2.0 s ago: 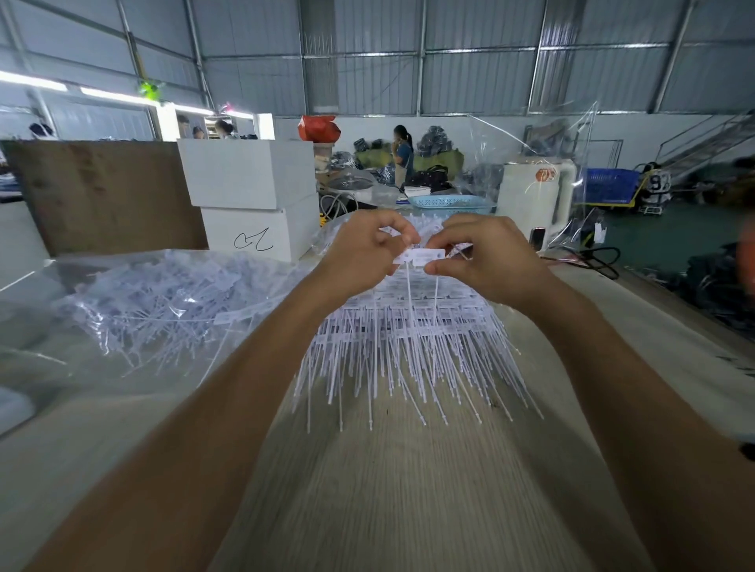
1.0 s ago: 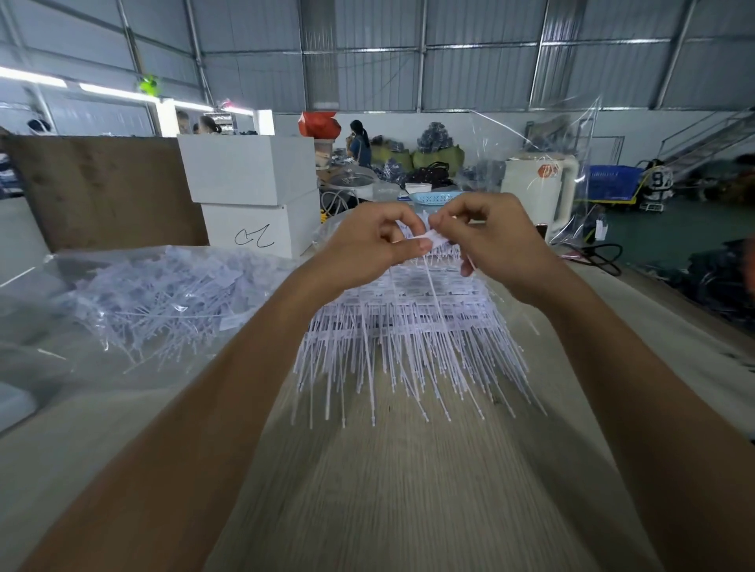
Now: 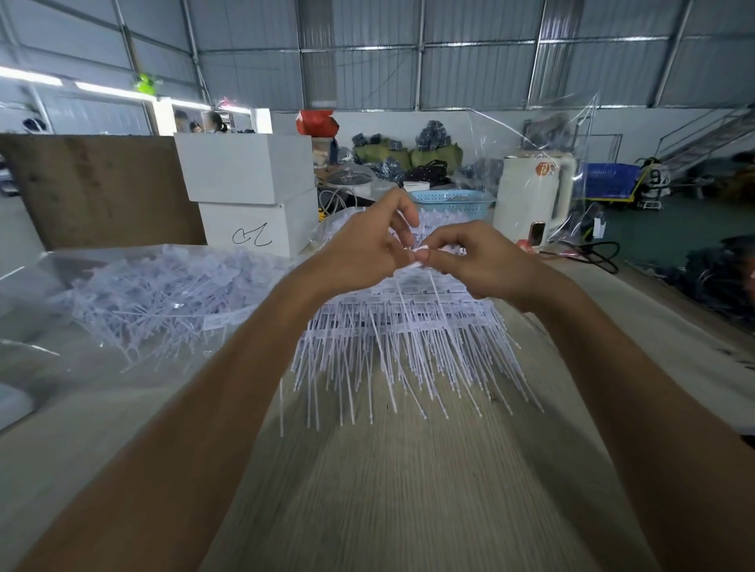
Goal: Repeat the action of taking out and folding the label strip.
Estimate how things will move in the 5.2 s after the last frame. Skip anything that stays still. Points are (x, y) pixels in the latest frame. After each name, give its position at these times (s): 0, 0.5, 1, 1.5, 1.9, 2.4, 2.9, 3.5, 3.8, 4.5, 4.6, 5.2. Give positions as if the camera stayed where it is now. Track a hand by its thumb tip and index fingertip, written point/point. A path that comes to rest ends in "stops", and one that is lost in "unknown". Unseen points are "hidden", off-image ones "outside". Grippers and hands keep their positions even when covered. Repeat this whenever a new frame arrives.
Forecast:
white plastic label-tie strip: (415, 257) (408, 245) (402, 239) (410, 237) (415, 227) (426, 252) (466, 255) (446, 240) (435, 239) (429, 224) (423, 217) (416, 223)
left hand: (422, 253)/(415, 227) (403, 229)/(386, 247) (395, 220)/(375, 242) (417, 226)/(409, 238) (407, 213)/(406, 224) (434, 227)/(432, 259) (461, 263)/(461, 275) (445, 234)/(443, 251) (421, 217)/(415, 227) (411, 231)/(407, 237) (406, 225)/(401, 233) (399, 216)/(422, 215)
right hand: (415, 249)/(420, 264) (419, 240)/(427, 253) (417, 238)/(413, 238) (412, 236)/(411, 233) (421, 206)/(427, 176) (464, 194)/(461, 172) (471, 166)/(487, 170) (444, 194)/(443, 223) (476, 177)/(458, 213) (421, 230)/(424, 227) (416, 225)/(426, 221) (459, 190)/(441, 232)

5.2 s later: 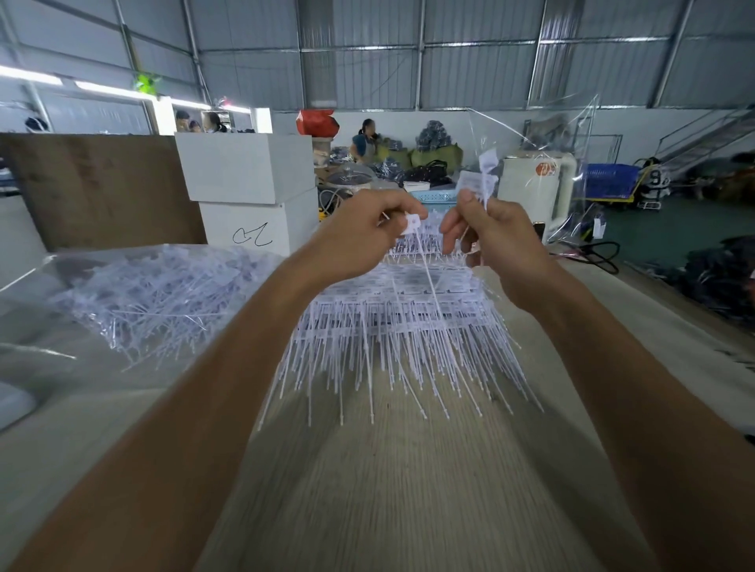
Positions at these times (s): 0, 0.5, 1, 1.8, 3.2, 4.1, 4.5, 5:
white plastic label-tie strip: (418, 223) (431, 215) (433, 208) (426, 210) (441, 207) (435, 198) (438, 187) (432, 206)
left hand: (401, 216)/(423, 215) (418, 232)/(401, 216) (399, 216)/(385, 249) (403, 204)/(385, 242) (421, 222)/(406, 213) (381, 201)/(386, 217) (386, 187)/(381, 204) (404, 196)/(396, 222)
right hand: (460, 191)/(442, 232) (420, 211)/(433, 245) (422, 230)/(427, 236) (422, 224)/(422, 245) (427, 218)/(432, 239) (422, 213)/(422, 224) (422, 204)/(432, 190) (435, 213)/(423, 253)

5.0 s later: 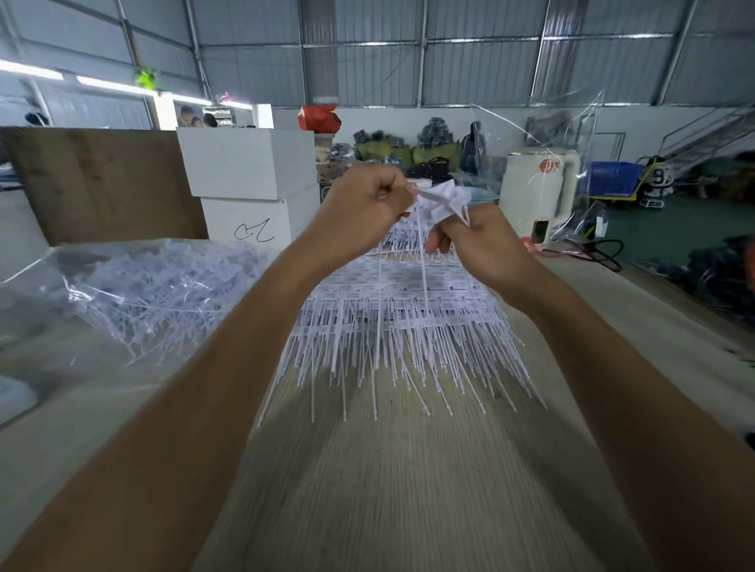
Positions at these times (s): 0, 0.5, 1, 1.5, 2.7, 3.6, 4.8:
white plastic label-tie strip: (435, 202) (453, 202) (468, 197) (446, 204) (451, 183) (471, 181) (461, 177)
left hand: (408, 191)/(400, 217) (435, 224)/(423, 244) (416, 224)/(419, 229) (414, 185)/(401, 212) (404, 182)/(379, 221) (412, 202)/(419, 210) (415, 171)/(401, 195)
right hand: (438, 209)/(427, 249) (448, 217)/(447, 235) (428, 214)/(427, 228) (440, 211)/(438, 206) (433, 191)/(427, 216) (484, 183)/(464, 205) (437, 190)/(442, 208)

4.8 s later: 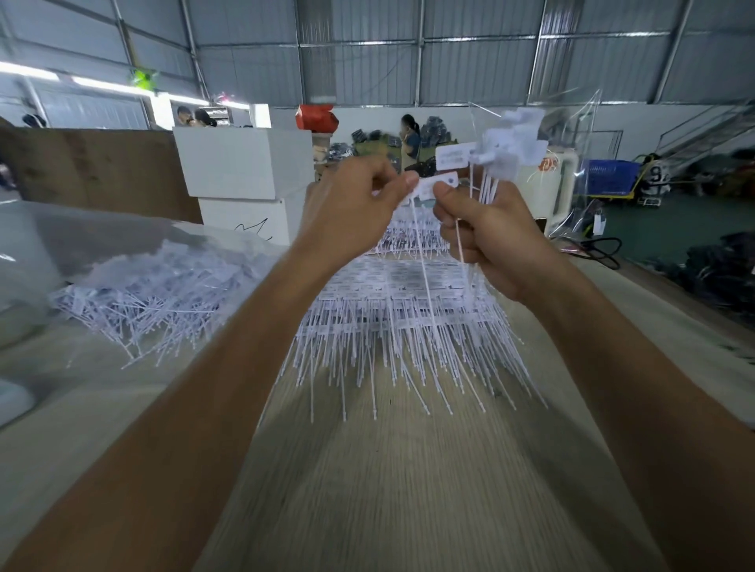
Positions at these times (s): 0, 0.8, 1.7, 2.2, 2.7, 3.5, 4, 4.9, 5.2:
white plastic label-tie strip: (460, 175) (462, 177) (465, 182) (486, 186) (458, 181) (465, 183) (464, 184) (462, 180) (472, 177)
left hand: (414, 169)/(399, 194) (408, 177)/(395, 214) (436, 198)/(416, 227) (408, 204)/(421, 207) (413, 205)/(402, 202) (407, 206)/(418, 213) (414, 193)/(409, 214) (396, 200)/(408, 208) (405, 220)/(412, 207)
right hand: (436, 188)/(441, 206) (427, 194)/(430, 192) (448, 212)/(437, 229) (478, 198)/(467, 223) (427, 209)/(430, 219) (433, 204)/(428, 211) (421, 219)/(427, 225) (429, 211)/(429, 202) (436, 199)/(441, 180)

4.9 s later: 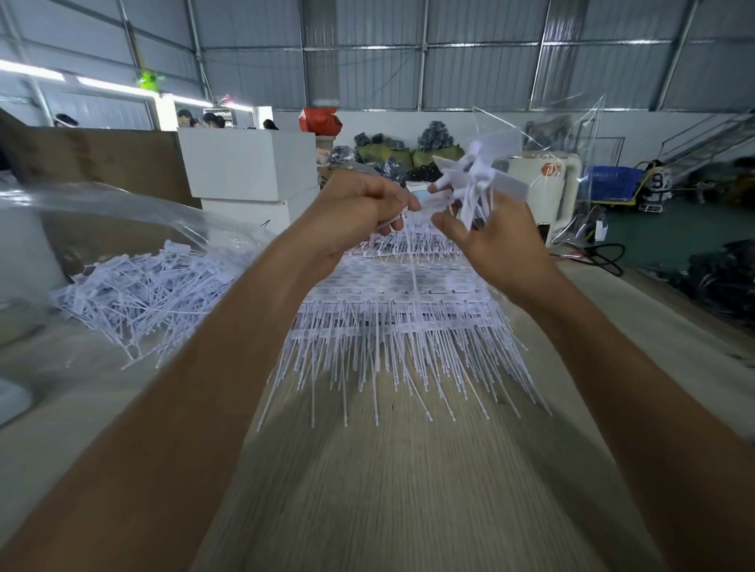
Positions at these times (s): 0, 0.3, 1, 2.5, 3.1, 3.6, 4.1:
white plastic label-tie strip: (468, 184) (479, 181) (460, 192) (466, 186) (442, 191) (529, 183) (462, 194)
left hand: (401, 203)/(413, 212) (410, 224)/(416, 211) (407, 226)/(419, 220) (401, 182)/(419, 185) (403, 193)/(409, 200) (418, 197)/(413, 180) (422, 189)/(414, 192)
right hand: (434, 215)/(434, 206) (441, 203)/(447, 184) (436, 208)/(431, 212) (422, 213)/(428, 219) (427, 209)/(432, 233) (501, 195)/(495, 204) (428, 197)/(405, 204)

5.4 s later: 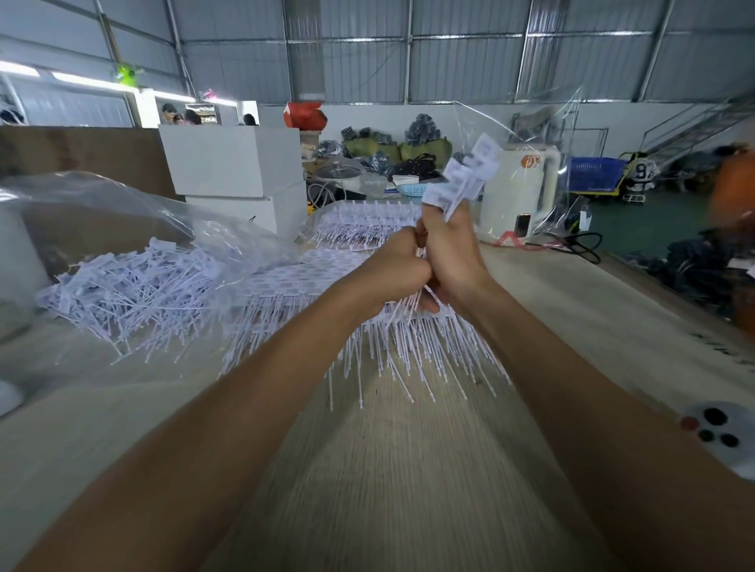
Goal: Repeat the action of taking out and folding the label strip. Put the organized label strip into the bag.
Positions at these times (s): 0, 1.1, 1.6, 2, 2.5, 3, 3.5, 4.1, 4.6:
white plastic label-tie strip: (458, 189) (110, 316) (19, 336) hidden hidden hidden hidden hidden hidden
clear plastic bag of label ties: (142, 274) (142, 274) (142, 274) (142, 274) (131, 267) (132, 279) (144, 290) stops
white plastic label-tie strip: hidden hidden hidden hidden hidden hidden hidden (405, 295) (413, 277)
left hand: (426, 275)/(437, 247) (99, 331)/(108, 346) (10, 351)/(9, 355) unknown
right hand: (431, 198)/(432, 199) (386, 327)/(380, 320) (384, 324)/(378, 319) (383, 326)/(378, 319) (384, 324)/(379, 320) (386, 324)/(381, 321) (422, 279)/(415, 281) (465, 299)/(472, 295) (483, 280)/(482, 278)

